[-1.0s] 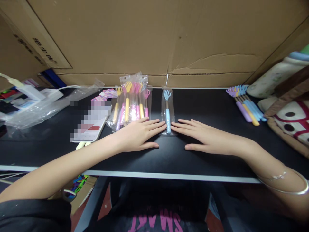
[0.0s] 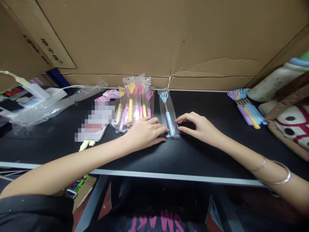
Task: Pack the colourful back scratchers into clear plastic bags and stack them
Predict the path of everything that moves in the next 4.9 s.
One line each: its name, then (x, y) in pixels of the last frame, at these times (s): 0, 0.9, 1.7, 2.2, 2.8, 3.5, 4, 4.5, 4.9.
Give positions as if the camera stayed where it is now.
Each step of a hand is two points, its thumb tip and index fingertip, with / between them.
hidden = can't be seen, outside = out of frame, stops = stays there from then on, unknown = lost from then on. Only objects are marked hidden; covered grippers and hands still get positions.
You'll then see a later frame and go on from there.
blue back scratcher in clear bag: (168, 114) (169, 114) (177, 112) (153, 91) (134, 99) stops
purple back scratcher: (240, 108) (240, 108) (240, 108) (240, 108) (240, 108) (240, 108) (241, 109) (225, 110) (191, 113)
left hand: (164, 138)/(164, 130) (166, 135)/(171, 127) (166, 135)/(171, 130) stops
right hand: (179, 128)/(177, 123) (160, 106)/(166, 100) (169, 105)/(168, 97) (146, 83)/(146, 73) (132, 93)/(133, 86) (191, 90)/(189, 89) (233, 99)/(241, 96) (213, 103)/(212, 102) (185, 107)/(183, 104)

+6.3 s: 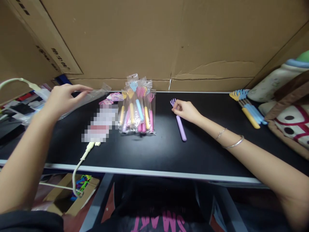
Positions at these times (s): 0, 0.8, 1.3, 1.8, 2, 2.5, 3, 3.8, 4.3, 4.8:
purple back scratcher: (178, 119) (178, 119) (178, 119) (178, 119) (178, 119) (183, 120) (186, 119) stops
clear plastic bag: hidden (79, 101) (83, 94) (143, 83) (160, 107) (163, 118) (164, 110) (172, 99) (172, 104) (172, 107)
left hand: (89, 92)/(91, 91) (81, 103)/(76, 108) (74, 94)/(72, 94) (134, 85)/(136, 87) (155, 103)/(156, 105) (157, 113)/(156, 113) (157, 104)/(155, 106) (140, 99)/(141, 98) (142, 101)/(143, 102) (141, 102)/(141, 102)
right hand: (174, 111)/(175, 111) (174, 111)/(175, 111) (175, 111)/(175, 111) (177, 110)/(178, 111) (177, 111)/(177, 111) (175, 108)/(176, 111) (171, 110)/(167, 111) (192, 95)/(192, 94) (195, 101)/(195, 100) (196, 109)/(192, 107)

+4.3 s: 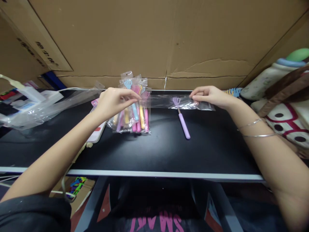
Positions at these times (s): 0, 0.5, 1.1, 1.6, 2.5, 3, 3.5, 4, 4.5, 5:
clear plastic bag: (168, 102) (168, 105) (162, 102) (165, 103) (183, 108) (173, 102) (170, 104) (161, 112) (162, 114) (159, 108)
left hand: (137, 99)/(138, 100) (135, 101)/(136, 100) (139, 97)/(140, 98) (149, 113)/(151, 107) (142, 105)/(148, 91) (140, 111)/(148, 101) (139, 111)/(139, 105) (139, 112)/(141, 107) (140, 113)/(138, 112) (137, 110)/(134, 110)
right hand: (191, 99)/(190, 98) (191, 107)/(188, 106) (179, 97)/(174, 95) (182, 96)/(178, 96) (173, 103)/(175, 100) (180, 97)/(177, 94) (198, 81)/(187, 94) (201, 85)/(185, 99) (188, 110)/(183, 107) (191, 109)/(188, 105)

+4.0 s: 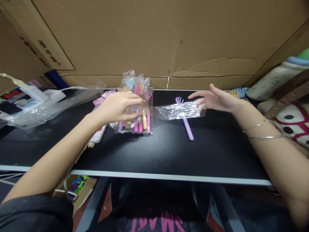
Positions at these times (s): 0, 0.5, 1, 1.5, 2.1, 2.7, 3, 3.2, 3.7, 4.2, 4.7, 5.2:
purple back scratcher: (185, 119) (185, 119) (185, 119) (185, 119) (185, 119) (185, 119) (185, 119) (185, 119) (185, 119) (185, 119) (189, 120) (197, 110)
clear plastic bag: (164, 112) (164, 115) (161, 108) (158, 110) (152, 101) (146, 111) (143, 107) (139, 107) (131, 107) (134, 110) (132, 108) (131, 108)
left hand: (141, 112)/(143, 107) (142, 113)/(140, 112) (139, 110)/(136, 110) (141, 112)/(136, 110) (145, 113)/(146, 108) (160, 121)/(168, 105) (163, 116)/(170, 101) (162, 116)/(169, 102) (162, 117)/(167, 106) (162, 115)/(165, 105) (161, 117)/(167, 105) (158, 116)/(161, 105)
right hand: (206, 85)/(188, 99) (192, 111)/(186, 107) (195, 109)/(191, 105) (193, 110)/(191, 108) (179, 102)/(181, 98) (167, 114)/(172, 108) (172, 105)/(175, 102) (171, 105)/(172, 100) (169, 109)/(167, 100) (180, 93)/(183, 95) (183, 116)/(189, 116) (195, 114)/(195, 112)

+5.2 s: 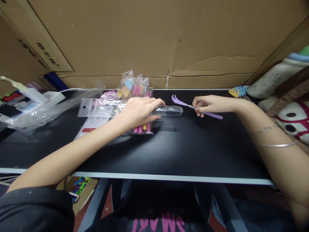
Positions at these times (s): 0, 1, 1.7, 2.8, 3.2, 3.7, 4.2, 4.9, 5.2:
purple back scratcher: (197, 109) (189, 113) (176, 110) (177, 109) (174, 111) (176, 112) (175, 113) (169, 113) (172, 112)
clear plastic bag: (130, 109) (133, 111) (128, 112) (133, 108) (140, 111) (146, 110) (145, 111) (145, 113) (147, 111)
left hand: (157, 116)/(160, 105) (160, 118)/(165, 106) (160, 115)/(163, 104) (147, 114)/(152, 100) (150, 115)/(155, 104) (155, 114)/(163, 104) (152, 114)/(159, 105) (152, 114)/(158, 107) (151, 116)/(157, 103)
right hand: (195, 114)/(195, 112) (190, 118)/(187, 115) (175, 116)/(175, 112) (180, 112)/(179, 109) (178, 114)/(176, 111) (180, 116)/(181, 112) (187, 122)/(188, 118) (181, 118)/(182, 118) (187, 115)/(187, 117)

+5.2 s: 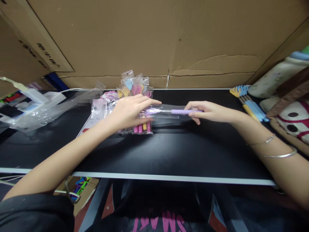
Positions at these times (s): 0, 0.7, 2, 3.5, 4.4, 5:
purple back scratcher: (172, 112) (171, 110) (176, 106) (175, 103) (165, 108) (162, 113)
clear plastic bag: (147, 111) (152, 111) (156, 106) (159, 104) (159, 107) (159, 109)
left hand: (152, 116)/(157, 103) (151, 115)/(156, 105) (142, 99)/(139, 106) (144, 99)/(140, 104) (145, 102)/(142, 105) (146, 103)/(142, 105)
right hand: (187, 115)/(187, 117) (185, 113)/(185, 112) (188, 106)/(193, 108) (207, 97)/(189, 98) (197, 107)/(192, 104) (191, 111)/(188, 108)

